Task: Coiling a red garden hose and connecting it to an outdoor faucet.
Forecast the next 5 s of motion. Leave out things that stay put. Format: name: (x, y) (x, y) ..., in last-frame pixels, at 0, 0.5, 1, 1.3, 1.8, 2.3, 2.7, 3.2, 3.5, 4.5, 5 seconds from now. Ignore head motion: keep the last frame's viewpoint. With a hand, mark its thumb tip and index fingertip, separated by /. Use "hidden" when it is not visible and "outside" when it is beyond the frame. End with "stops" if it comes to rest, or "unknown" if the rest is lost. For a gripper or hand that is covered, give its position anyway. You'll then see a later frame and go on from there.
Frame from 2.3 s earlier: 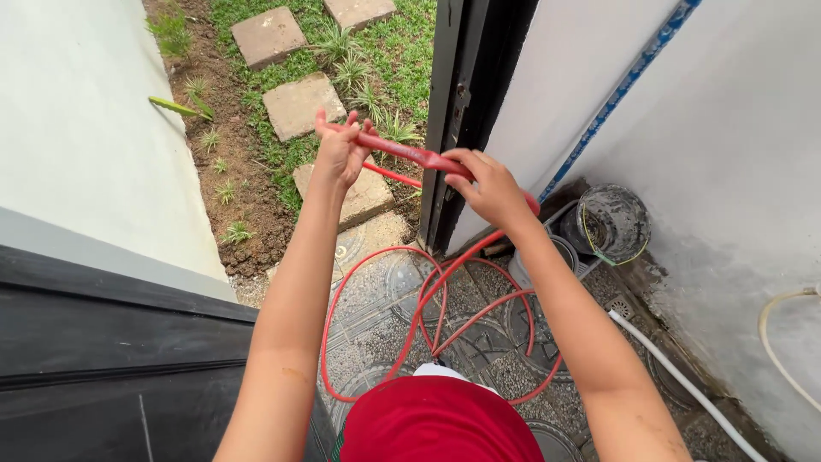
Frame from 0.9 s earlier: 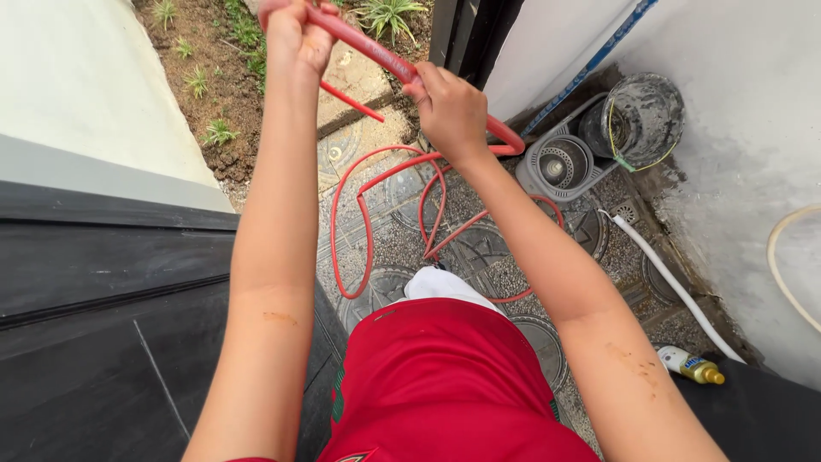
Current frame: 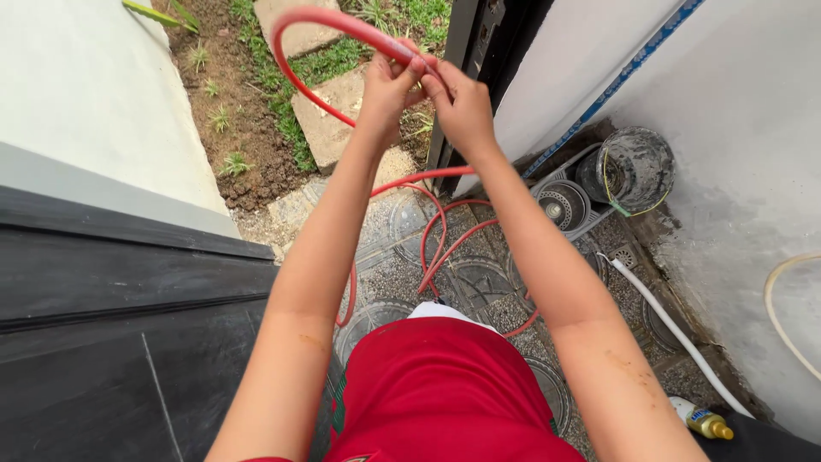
red garden hose: (385, 45) (398, 134) (297, 193) (380, 134) (377, 116) (378, 97) (371, 89) (403, 101) (428, 120) (333, 217) (345, 269)
left hand: (417, 59)/(411, 50) (254, 1)/outside (404, 106)/(394, 95) (347, 54)/(348, 55) (269, 49)/(300, 65) (406, 102)/(401, 94) (407, 96)/(400, 88) (351, 58)/(339, 54) outside (345, 53)/(357, 70) unknown
right hand: (428, 75)/(432, 66) (423, 30)/(421, 19) outside (400, 149)/(415, 122) (412, 152)/(420, 137) (427, 123)/(429, 114) (423, 120)/(428, 121) (435, 164)/(443, 142) (439, 210)/(440, 202) (468, 210)/(460, 182) (438, 279)/(433, 240)

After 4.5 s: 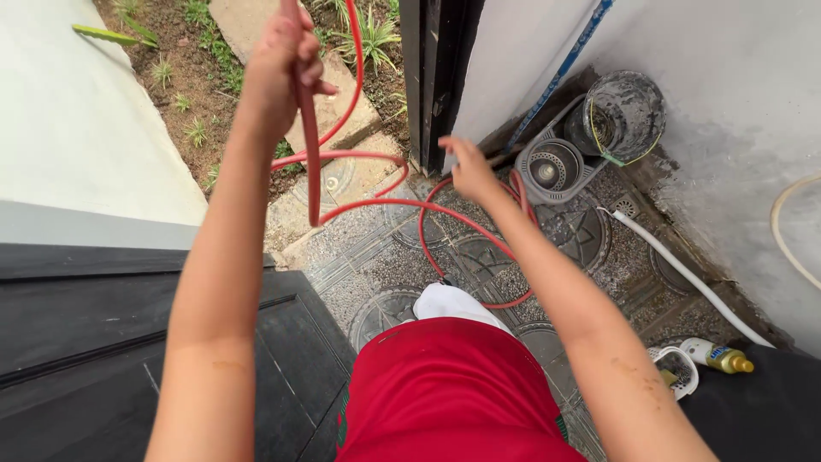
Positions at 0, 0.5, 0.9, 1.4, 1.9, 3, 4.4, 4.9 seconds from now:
red garden hose: (314, 193) (342, 246) (355, 273) (371, 139) (363, 121) (336, 50) (370, 99) (361, 103)
right hand: (455, 167)/(442, 140) (439, 243)/(428, 205) (409, 227)/(401, 220) (388, 161)/(390, 164) (399, 170)/(397, 154) (368, 84)/(370, 89) (396, 149)/(394, 122) (371, 122)/(361, 142)

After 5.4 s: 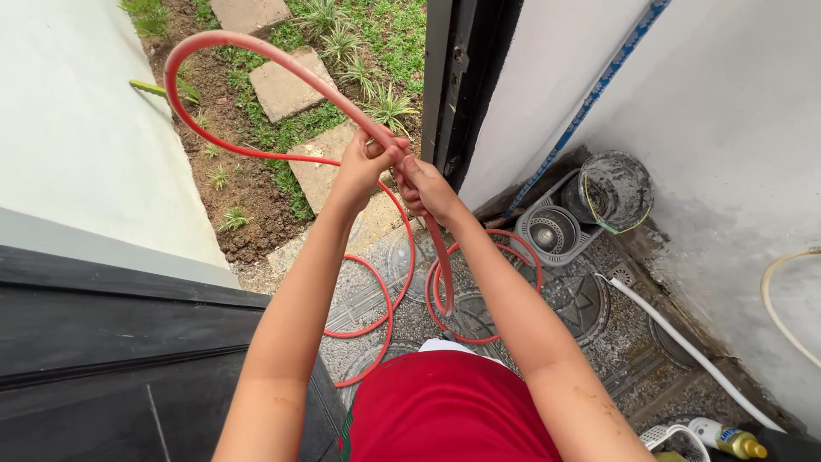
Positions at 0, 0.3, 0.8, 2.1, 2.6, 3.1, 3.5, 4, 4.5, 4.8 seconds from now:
red garden hose: (375, 131) (376, 138) (382, 155) (416, 204) (376, 167) (503, 202) (476, 183) (557, 199) (662, 261) (612, 266)
left hand: (397, 149)/(391, 133) (398, 156)/(392, 139) (402, 171)/(397, 158) unknown
right hand: (411, 153)/(404, 180) (400, 172)/(399, 181) (410, 186)/(413, 189) (420, 239)/(422, 242) (405, 194)/(411, 172) (528, 298)/(500, 304) (576, 278)/(545, 257) (605, 250)/(596, 245) (732, 335)/(709, 317) (697, 355)/(690, 336)

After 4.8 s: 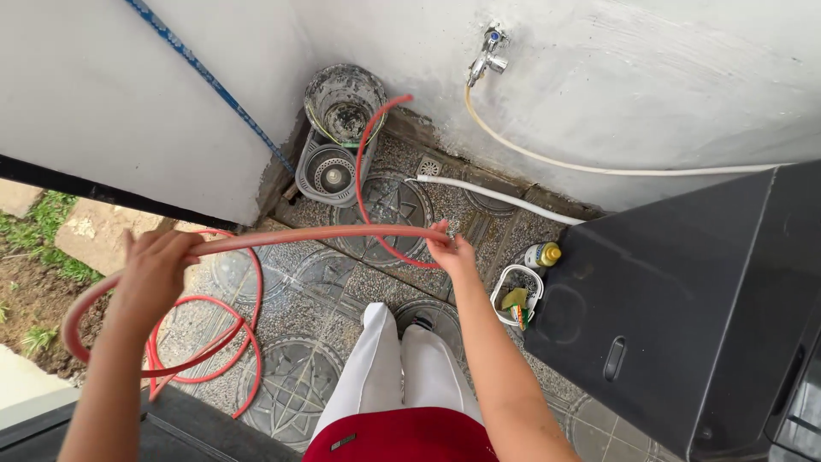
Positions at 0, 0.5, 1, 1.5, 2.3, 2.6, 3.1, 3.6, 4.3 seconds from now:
red garden hose: (308, 234) (317, 238) (360, 220) (319, 248) (332, 282) (324, 288) (303, 313) (328, 281) (318, 287)
chrome faucet handle: (498, 63) (498, 63) (498, 63) (498, 63) (498, 63) (498, 63) (498, 63) (518, 111) (558, 150)
left hand: (196, 253)/(199, 241) (397, 225)/(387, 210) (351, 228)/(356, 214) (298, 257)/(307, 250) (398, 254)/(399, 250) (384, 294)/(390, 288) (451, 203)/(452, 211) (471, 183)/(468, 200) (454, 180)/(458, 185)
right hand: (457, 232)/(441, 222) (337, 261)/(336, 258) (483, 210)/(453, 207) (450, 224)/(445, 224) (481, 236)/(461, 233) (472, 219)/(465, 225) (484, 226)/(479, 227) (539, 119)/(536, 123) (491, 180)/(485, 176)

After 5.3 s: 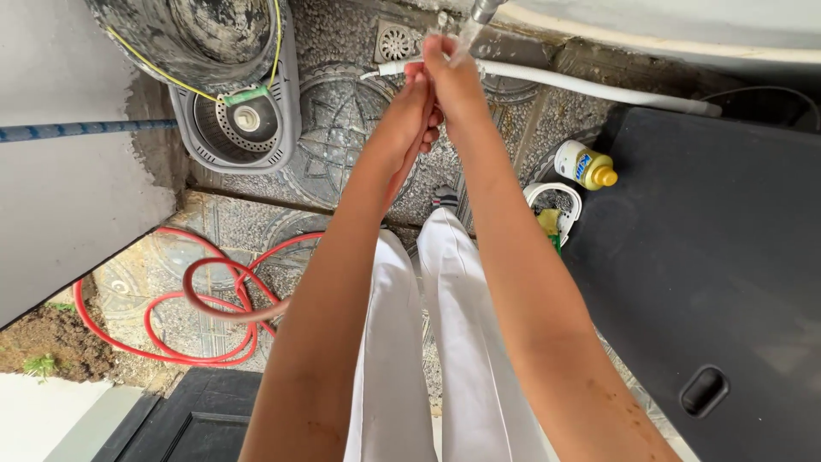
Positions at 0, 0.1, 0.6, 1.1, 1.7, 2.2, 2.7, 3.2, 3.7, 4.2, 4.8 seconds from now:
red garden hose: (244, 316) (245, 306) (261, 319) (265, 318) (247, 299) (247, 316) (255, 306) (264, 299) (260, 307) (261, 295) (224, 245)
left hand: (422, 75)/(436, 99) (431, 70)/(447, 102) (432, 26)/(457, 39) (417, 8)/(446, 11) (405, 105)/(418, 120) (420, 141)/(421, 126) (441, 134)/(436, 106) (456, 108)/(441, 62) (480, 112)/(469, 107) (469, 118)/(460, 124) (443, 102)/(425, 104)
right hand: (433, 36)/(427, 55) (450, 56)/(437, 61) (467, 105)/(455, 107) (468, 91)/(458, 75) (425, 27)/(403, 30) unknown

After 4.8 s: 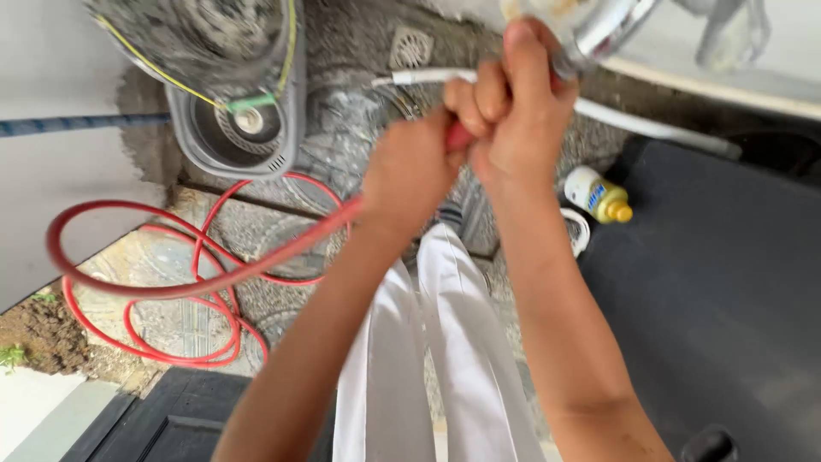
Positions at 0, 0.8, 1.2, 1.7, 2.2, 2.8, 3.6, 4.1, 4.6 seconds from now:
red garden hose: (237, 275) (222, 258) (239, 294) (240, 287) (259, 299) (226, 305) (232, 328) (231, 327) (243, 308)
left hand: (470, 138)/(451, 136) (446, 124)/(432, 119) (492, 129)/(480, 127) (481, 157)/(468, 142) (519, 189)/(511, 175) (440, 181)/(429, 170) (467, 184)/(459, 176) (458, 182)/(450, 177) (473, 135)/(460, 119)
right hand: (516, 29)/(522, 68) (521, 9)/(527, 51) (502, 35)/(543, 73) (496, 82)/(496, 83) (524, 67)/(530, 109) (510, 42)/(503, 105) (495, 29)/(507, 95) (495, 32)/(507, 96) (459, 54)/(469, 76)

